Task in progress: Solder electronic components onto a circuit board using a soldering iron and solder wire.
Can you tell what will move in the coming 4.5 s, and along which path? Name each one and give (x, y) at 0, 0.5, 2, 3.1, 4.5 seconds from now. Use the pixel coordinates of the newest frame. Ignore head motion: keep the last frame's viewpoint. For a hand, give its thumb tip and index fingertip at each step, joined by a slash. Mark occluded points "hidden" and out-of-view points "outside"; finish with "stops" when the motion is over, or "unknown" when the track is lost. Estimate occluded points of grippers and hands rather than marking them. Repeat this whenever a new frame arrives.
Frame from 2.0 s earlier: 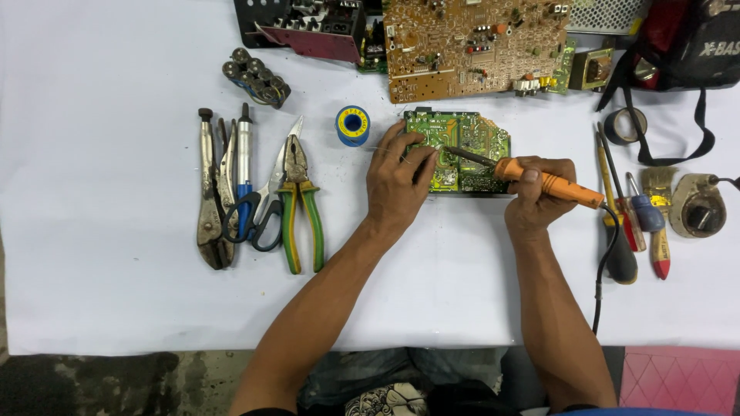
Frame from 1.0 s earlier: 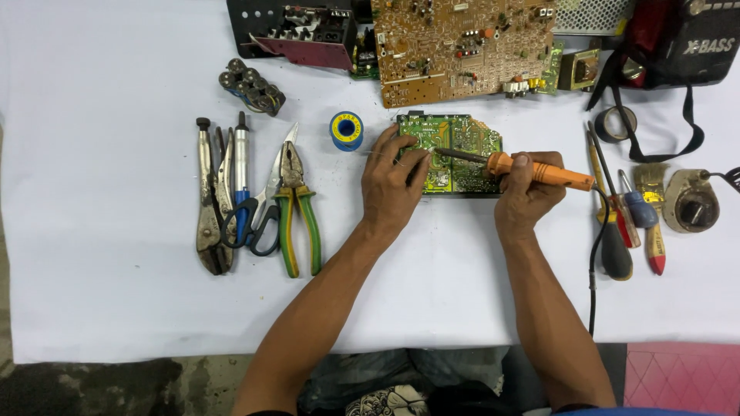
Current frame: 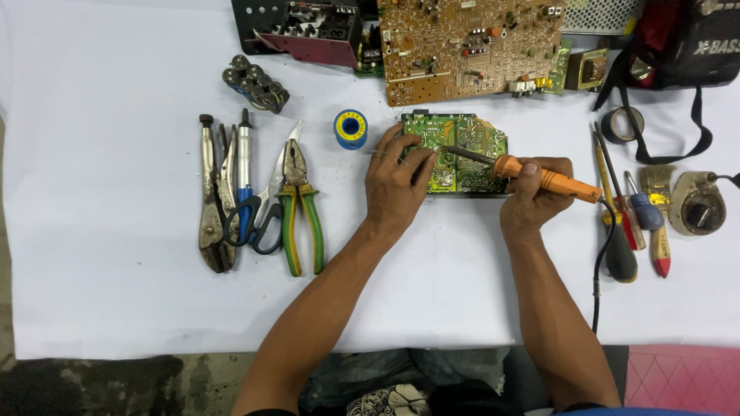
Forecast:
orange-handled soldering iron: (524, 172) (521, 173) (528, 160) (527, 169) (472, 163)
thin strand of solder wire: (401, 151) (401, 152) (400, 153) (400, 152) (417, 167)
left hand: (432, 153)/(428, 152) (431, 154)/(428, 153) (432, 154)/(429, 153) (432, 154)/(428, 153) (442, 167)/(442, 165)
right hand: (533, 159)/(525, 163) (527, 161)/(522, 162) (536, 145)/(526, 154) (536, 154)/(525, 160) (444, 168)/(450, 162)

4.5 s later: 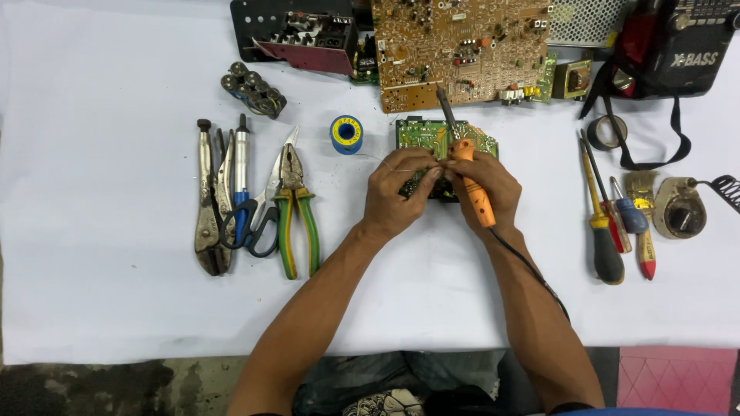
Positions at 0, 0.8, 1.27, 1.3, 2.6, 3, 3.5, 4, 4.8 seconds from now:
orange-handled soldering iron: (467, 165) (478, 163) (530, 149) (538, 148) (568, 174) (554, 173) (555, 176) (550, 177) (548, 177)
right hand: (440, 170)/(446, 164) (455, 165)/(460, 163) (509, 151)/(516, 138) (523, 148)/(528, 133) (595, 173)/(559, 163) (573, 166)/(544, 164) (572, 166)/(545, 167) (563, 166)/(537, 167) (561, 167)/(536, 169)

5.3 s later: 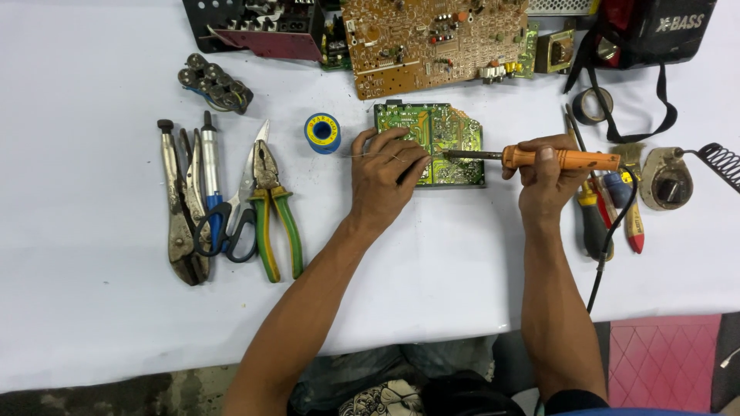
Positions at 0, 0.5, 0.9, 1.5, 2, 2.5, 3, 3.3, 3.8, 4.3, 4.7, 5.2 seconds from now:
orange-handled soldering iron: (533, 158) (529, 159) (531, 162) (531, 163) (526, 168) (528, 169) (531, 173) (525, 172) stops
right hand: (543, 145)/(519, 148) (539, 148)/(516, 148) (542, 150)/(516, 150) (538, 151)/(515, 151) (526, 155)/(512, 154) (534, 160)/(513, 157) (539, 163)/(521, 163) (532, 162)/(515, 163) (531, 161)/(513, 161) (532, 160)/(514, 160) (535, 162)/(518, 161) (529, 165)/(513, 163)

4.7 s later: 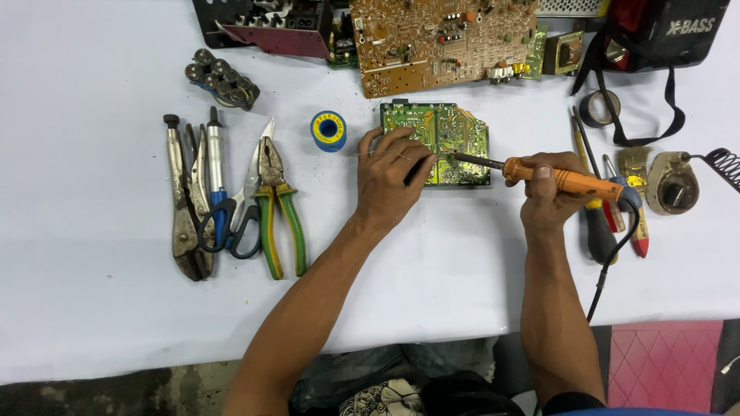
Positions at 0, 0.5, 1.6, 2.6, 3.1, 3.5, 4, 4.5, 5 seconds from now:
right hand: (543, 163)/(525, 162) (537, 167)/(521, 164) (532, 164)/(515, 164) (532, 166)/(520, 165) (537, 169)/(524, 168) (535, 167)/(521, 163) (529, 166)/(516, 164) (532, 169)/(518, 168) (525, 169)/(511, 167)

